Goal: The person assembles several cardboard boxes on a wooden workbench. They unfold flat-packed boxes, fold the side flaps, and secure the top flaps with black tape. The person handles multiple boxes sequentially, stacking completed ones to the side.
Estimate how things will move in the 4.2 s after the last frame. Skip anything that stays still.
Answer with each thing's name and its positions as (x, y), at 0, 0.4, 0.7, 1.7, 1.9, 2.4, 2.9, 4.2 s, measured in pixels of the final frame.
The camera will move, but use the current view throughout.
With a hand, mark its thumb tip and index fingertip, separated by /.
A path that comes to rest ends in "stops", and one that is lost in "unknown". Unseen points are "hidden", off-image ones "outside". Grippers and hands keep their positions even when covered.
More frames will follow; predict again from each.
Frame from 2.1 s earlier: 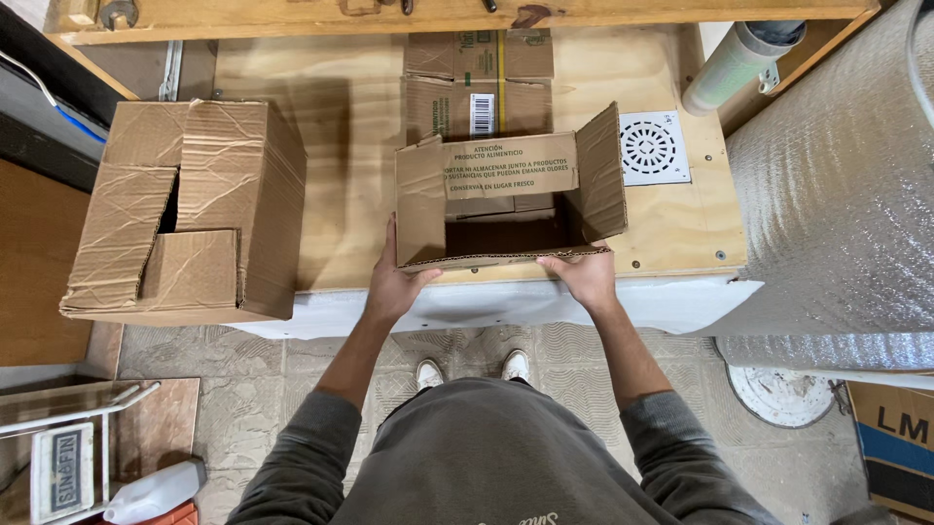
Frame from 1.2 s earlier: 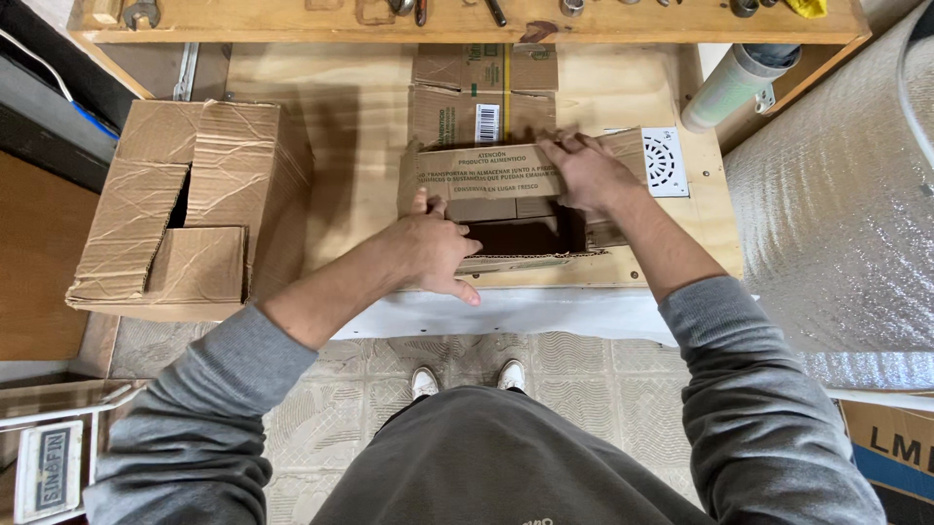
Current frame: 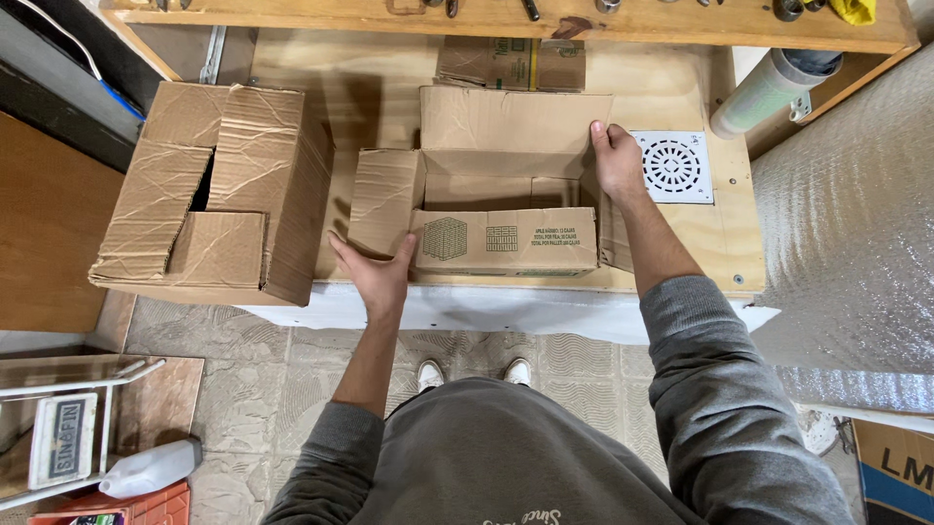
cardboard box with green warning text: (505, 197) (512, 199) (513, 200) (518, 210) (517, 214) (512, 230) (511, 224) (501, 202)
left hand: (415, 238)/(331, 228) (461, 253)/(466, 238) (480, 271)/(496, 249) (556, 225)/(561, 202) (627, 213)/(672, 205) (616, 217)/(620, 212) (559, 220)/(590, 231) (464, 275)/(425, 228)
right hand: (594, 123)/(596, 147) (597, 127)/(595, 149) (599, 127)/(596, 147) (503, 272)/(519, 234) (504, 270)/(523, 233) (508, 281)/(526, 220) (509, 292)/(535, 225) (544, 269)/(591, 212)

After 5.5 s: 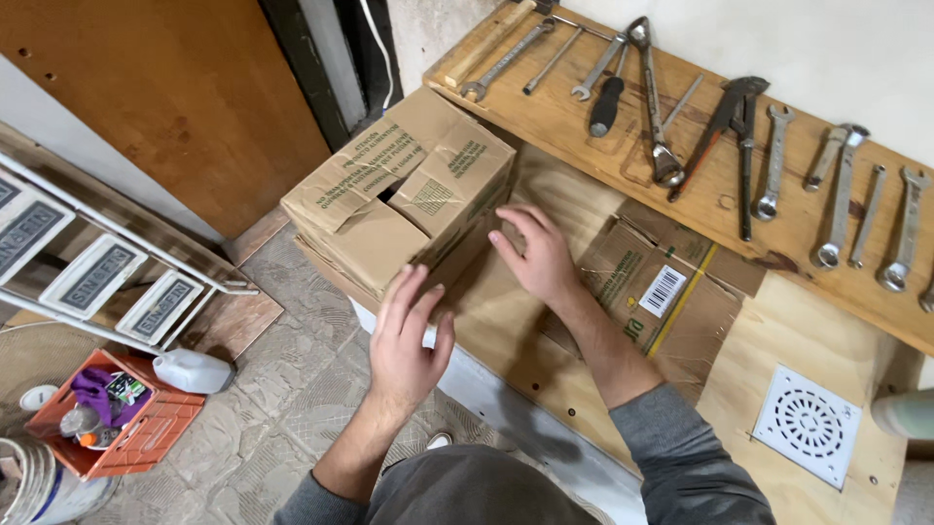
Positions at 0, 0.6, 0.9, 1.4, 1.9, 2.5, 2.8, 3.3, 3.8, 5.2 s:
Natura cardboard box with yellow stripe: (657, 292) (654, 306) (653, 305) (636, 320) (618, 358) (613, 358) (616, 356) (616, 357) (647, 358) (635, 330)
left hand: (453, 308)/(443, 278) (565, 352)/(554, 319) (571, 341)/(566, 308) (601, 398)/(615, 357) (534, 369)/(563, 358) (584, 351)/(579, 318) (584, 344)/(607, 324) (566, 346)/(602, 319) (601, 323)/(590, 316) (588, 269)/(579, 267)
right hand: (490, 233)/(495, 207) (637, 386)/(656, 382) (670, 414)/(684, 407) (530, 416)/(542, 391) (626, 461)/(662, 419) (678, 400)/(683, 401) (674, 396)/(700, 377) (681, 406)/(712, 398) (607, 394)/(633, 379) (617, 450)/(631, 424)

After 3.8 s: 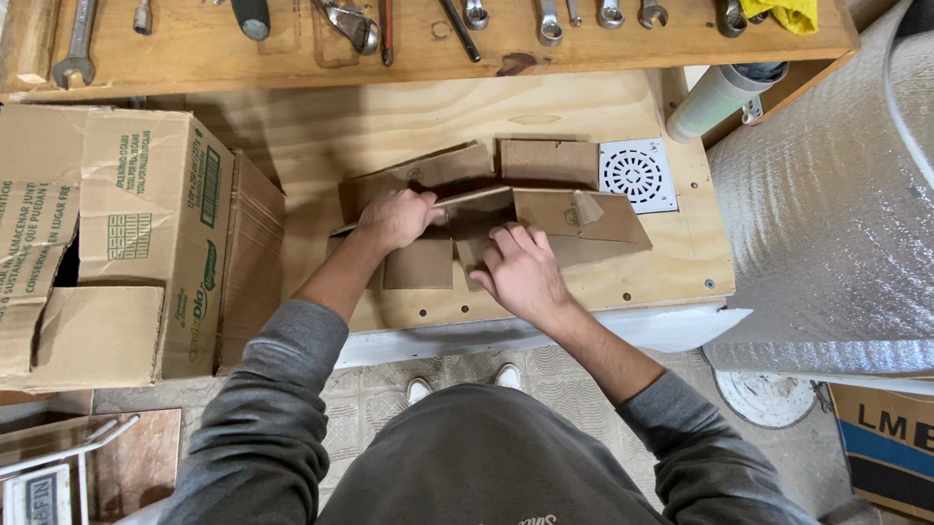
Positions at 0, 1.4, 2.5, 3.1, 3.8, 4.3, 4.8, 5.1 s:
Natura cardboard box with yellow stripe: (485, 216) (465, 197) (465, 179) (476, 176) (463, 230) (478, 233) (484, 236) (479, 229)
left hand: (435, 212)/(424, 212) (396, 169)/(390, 173) (426, 185)/(393, 190) (418, 192)/(378, 193) (411, 285)/(376, 267) (391, 272)/(382, 284) (390, 312)/(378, 255) (393, 296)/(359, 230)
right hand: (467, 276)/(477, 247) (506, 311)/(504, 281) (485, 250)/(490, 220) (524, 240)/(534, 213) (517, 267)/(542, 242) (574, 225)/(579, 213) (587, 223)/(588, 222) (584, 227)/(584, 227)

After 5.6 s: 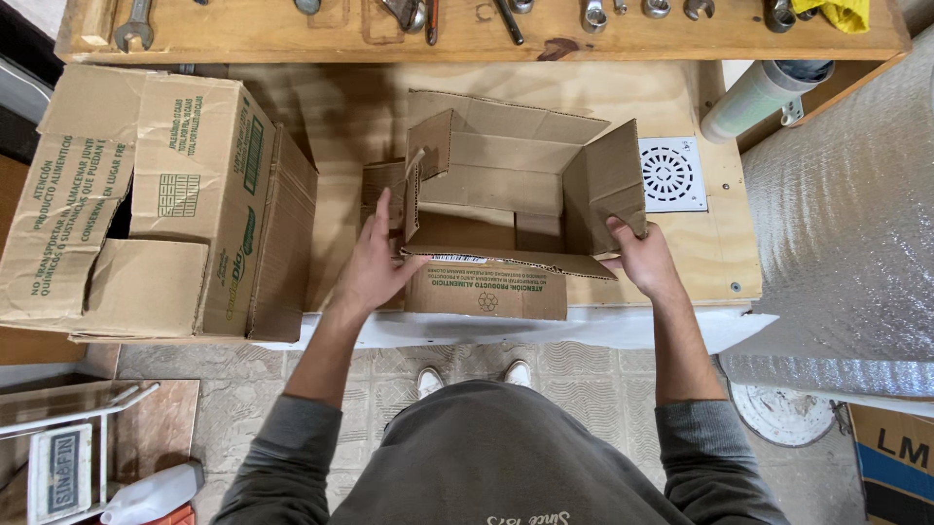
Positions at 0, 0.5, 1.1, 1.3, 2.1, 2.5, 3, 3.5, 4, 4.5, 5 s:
Natura cardboard box with yellow stripe: (504, 204) (503, 211) (501, 212) (502, 212) (503, 214) (499, 215) (502, 216) (500, 227) stops
left hand: (425, 256)/(383, 192) (424, 245)/(377, 215) (423, 238)/(395, 198) (422, 247)/(424, 200) (457, 266)/(444, 217) (458, 268)/(444, 220) (462, 256)/(451, 235) (610, 206)/(634, 185) (594, 197)/(588, 193) (582, 187)/(588, 193) (559, 179)/(581, 191)
right hand: (611, 222)/(611, 226) (606, 223)/(602, 231) (602, 222)/(601, 225) (604, 223)/(603, 232) (593, 208)/(623, 135) (498, 205)/(513, 134) (474, 258)/(497, 200) (495, 268)/(512, 229) (499, 277)/(522, 214) (496, 284)/(532, 218) (539, 244)/(561, 218)

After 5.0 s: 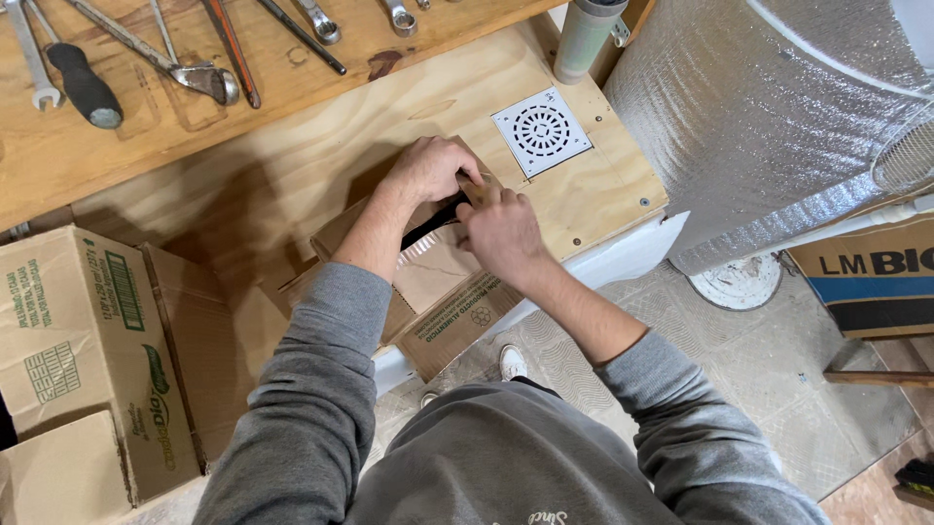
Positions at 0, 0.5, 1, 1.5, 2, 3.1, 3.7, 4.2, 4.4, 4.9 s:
Natura cardboard box with yellow stripe: (420, 251) (423, 251) (421, 250) (410, 248) (402, 197) (406, 223) (406, 233) (398, 249) (402, 242) (407, 234)
left hand: (453, 178)/(478, 181) (445, 186)/(469, 180) (401, 162)/(405, 161) (371, 253)/(314, 244) (346, 243)/(290, 243) (345, 316)/(332, 305) (382, 332)/(349, 305) (396, 316)/(381, 306) (397, 299)/(358, 268) (388, 323)/(324, 289)
right hand: (461, 247)/(470, 215) (475, 217)/(474, 209) (454, 220)/(459, 185) (451, 203)/(477, 160) (466, 187)/(500, 143) (520, 229)/(509, 220) (496, 268)/(499, 234) (477, 270)/(465, 259) (421, 240)/(417, 205) (475, 155)/(457, 148)

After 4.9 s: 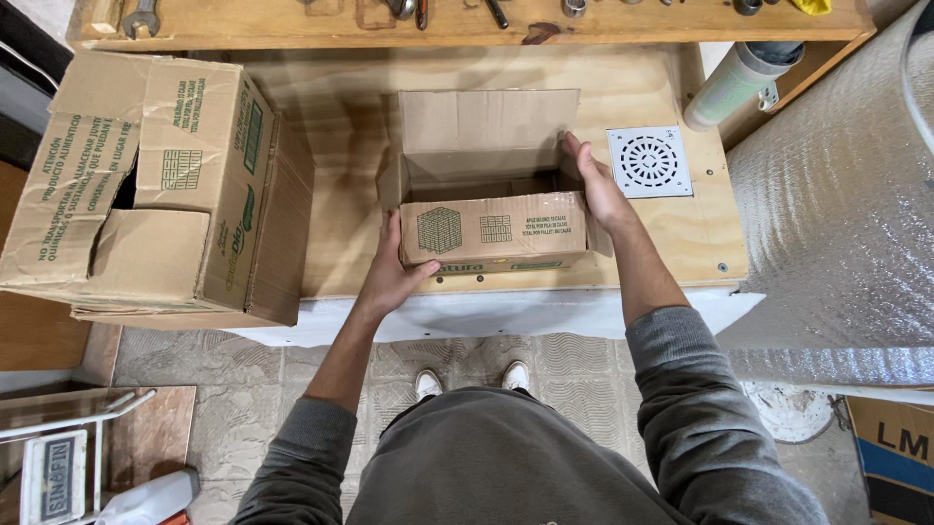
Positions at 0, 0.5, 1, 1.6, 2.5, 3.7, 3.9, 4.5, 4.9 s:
Natura cardboard box with yellow stripe: (492, 190) (494, 204) (489, 192) (486, 192) (494, 192) (497, 194) (498, 198) (505, 204) (503, 213)
left hand: (439, 264)/(397, 212) (431, 270)/(426, 261) (427, 262)/(425, 260) (415, 245)/(379, 228) (427, 254)/(439, 225) (449, 259)/(446, 233) (450, 259)/(446, 234) (626, 201)/(659, 182) (603, 204)/(614, 192)
right hand: (583, 145)/(568, 137) (591, 146)/(569, 143) (585, 154)/(568, 151) (529, 201)/(554, 168) (536, 196)/(554, 170) (472, 242)/(495, 189) (473, 260)/(495, 214) (474, 255)/(503, 234) (473, 262)/(505, 217)

